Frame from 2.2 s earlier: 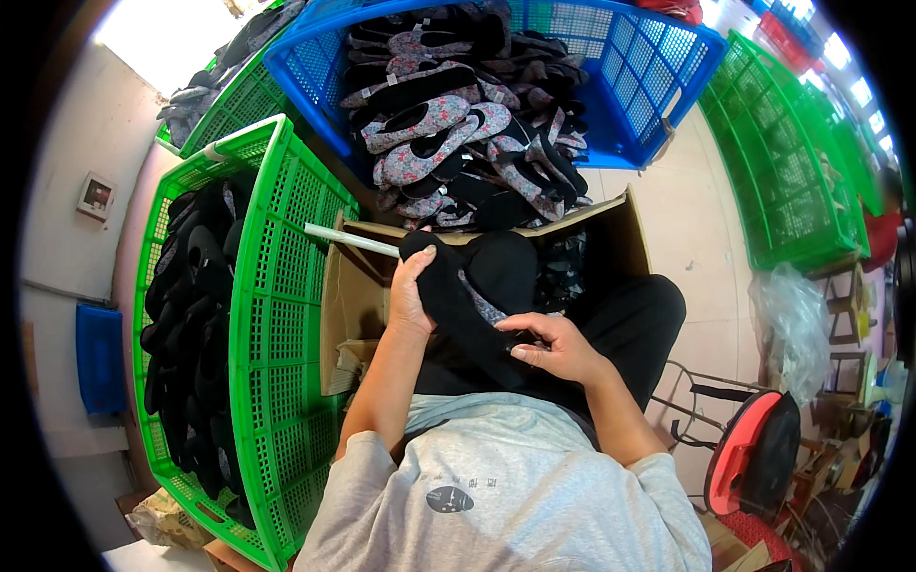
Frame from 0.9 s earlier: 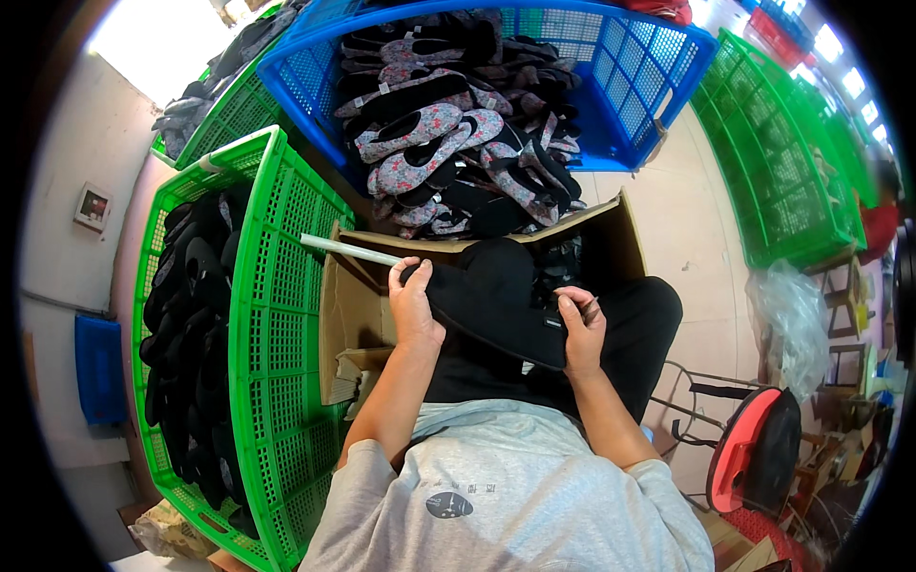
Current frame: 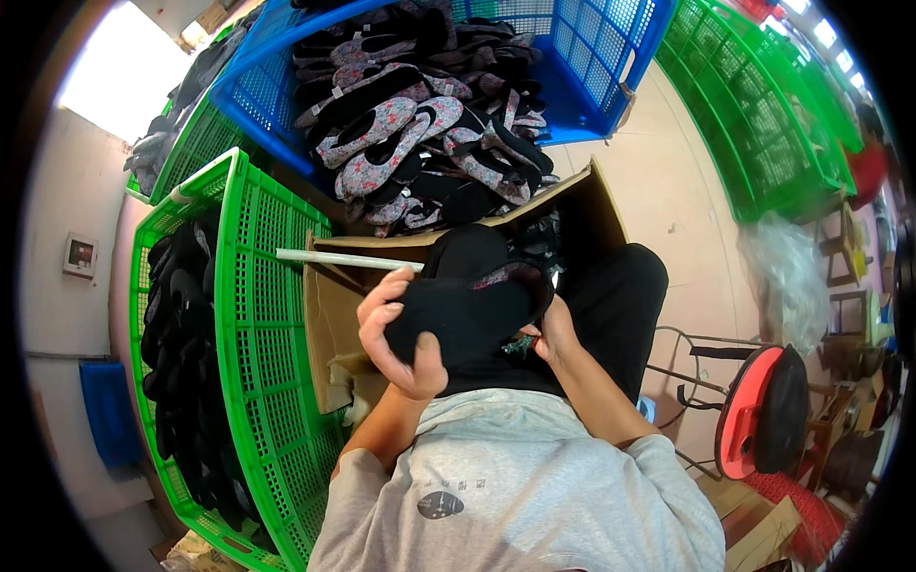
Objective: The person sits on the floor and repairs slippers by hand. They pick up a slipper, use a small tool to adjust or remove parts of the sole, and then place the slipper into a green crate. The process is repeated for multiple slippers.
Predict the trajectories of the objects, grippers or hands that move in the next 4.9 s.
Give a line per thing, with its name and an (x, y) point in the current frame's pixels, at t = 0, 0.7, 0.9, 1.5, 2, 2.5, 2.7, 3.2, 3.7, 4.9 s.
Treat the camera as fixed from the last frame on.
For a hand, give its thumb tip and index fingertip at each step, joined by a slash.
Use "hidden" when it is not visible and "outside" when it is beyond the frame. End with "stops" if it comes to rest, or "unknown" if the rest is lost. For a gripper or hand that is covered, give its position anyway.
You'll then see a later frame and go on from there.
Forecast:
black slipper with floral lining: (465, 312) (449, 296) (438, 305) (448, 312) (456, 312) (464, 281) (479, 265) (479, 262) (467, 312) (467, 316)
small metal scissors: (521, 343) (544, 294) (534, 297) (543, 293) (527, 310) (533, 307) (542, 302) (551, 309) (558, 303) (560, 301)
left hand: (431, 332)/(396, 303) (502, 313)/(499, 297) (508, 313)/(503, 307) (522, 330)/(505, 345) (534, 354)/(522, 348) (534, 355)/(518, 338) (515, 310)/(507, 290) (467, 299)/(485, 294) (517, 331)/(514, 329) (529, 311)/(528, 317)
right hand: (532, 284)/(526, 288) (535, 283)/(513, 275) (529, 285)/(505, 279) (535, 284)/(515, 288) (525, 304)/(506, 312) (528, 302)/(510, 304) (539, 299)/(521, 287) (548, 288)/(536, 278) (560, 284)/(536, 286) (554, 288)/(538, 286)

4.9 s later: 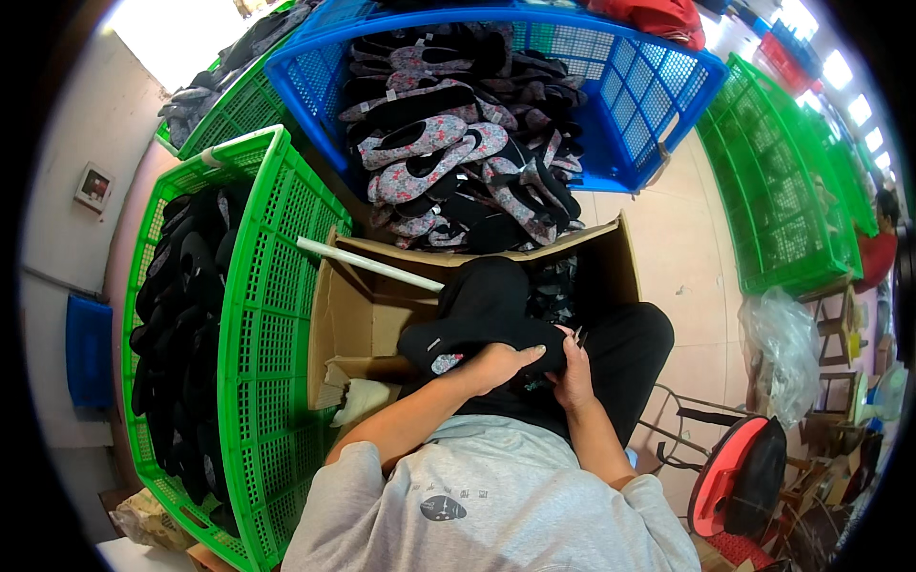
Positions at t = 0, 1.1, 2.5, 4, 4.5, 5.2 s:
black slipper with floral lining: (479, 345) (500, 337) (176, 469) (160, 380) (454, 370) (463, 366)
small metal scissors: (571, 346) (549, 384) (553, 341) (550, 350) (544, 361) (548, 349)
left hand: (540, 351)/(536, 355) (441, 292)/(456, 300) (222, 358)/(214, 354) (173, 398)/(169, 391) (447, 405)/(455, 393) (494, 378)/(490, 370)
right hand: (569, 333)/(552, 328) (563, 327)/(546, 331) (567, 313)/(553, 318) (551, 324)/(543, 322) (529, 363)/(527, 335) (525, 357)/(519, 335)

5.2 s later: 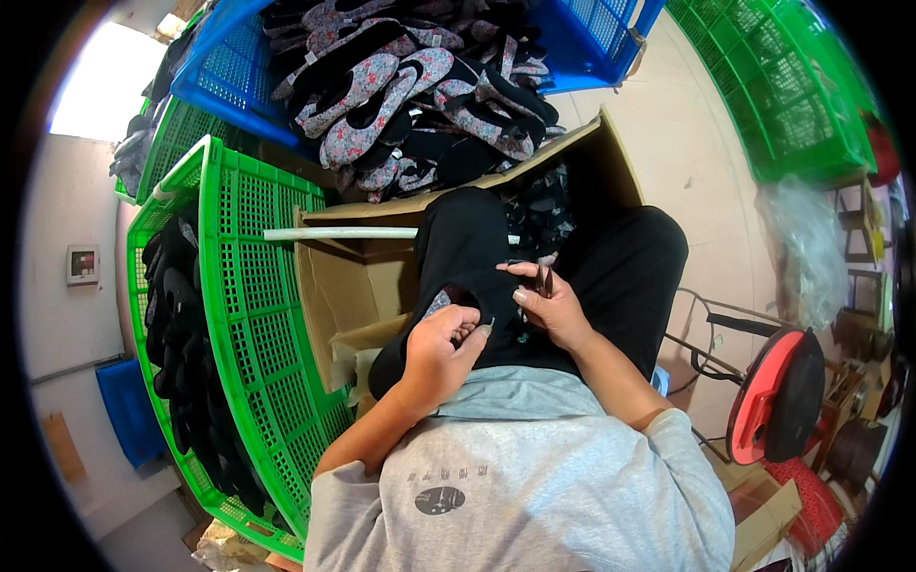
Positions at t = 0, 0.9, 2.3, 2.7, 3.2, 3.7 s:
black slipper with floral lining: (451, 322) (443, 321) (445, 292) (476, 311) (451, 326) (194, 463)
small metal scissors: (542, 283) (513, 275) (547, 272) (546, 293) (546, 315) (549, 265)
left hand: (484, 331)/(477, 324) (492, 316)/(485, 312) (500, 349)/(510, 345) (421, 298)/(412, 284) (379, 317)/(393, 311) (221, 494)/(224, 492)
right hand: (517, 297)/(507, 273) (496, 295)/(501, 293) (543, 268)/(515, 265) (560, 261)/(536, 260) (559, 244)/(534, 255) (550, 237)/(532, 234)

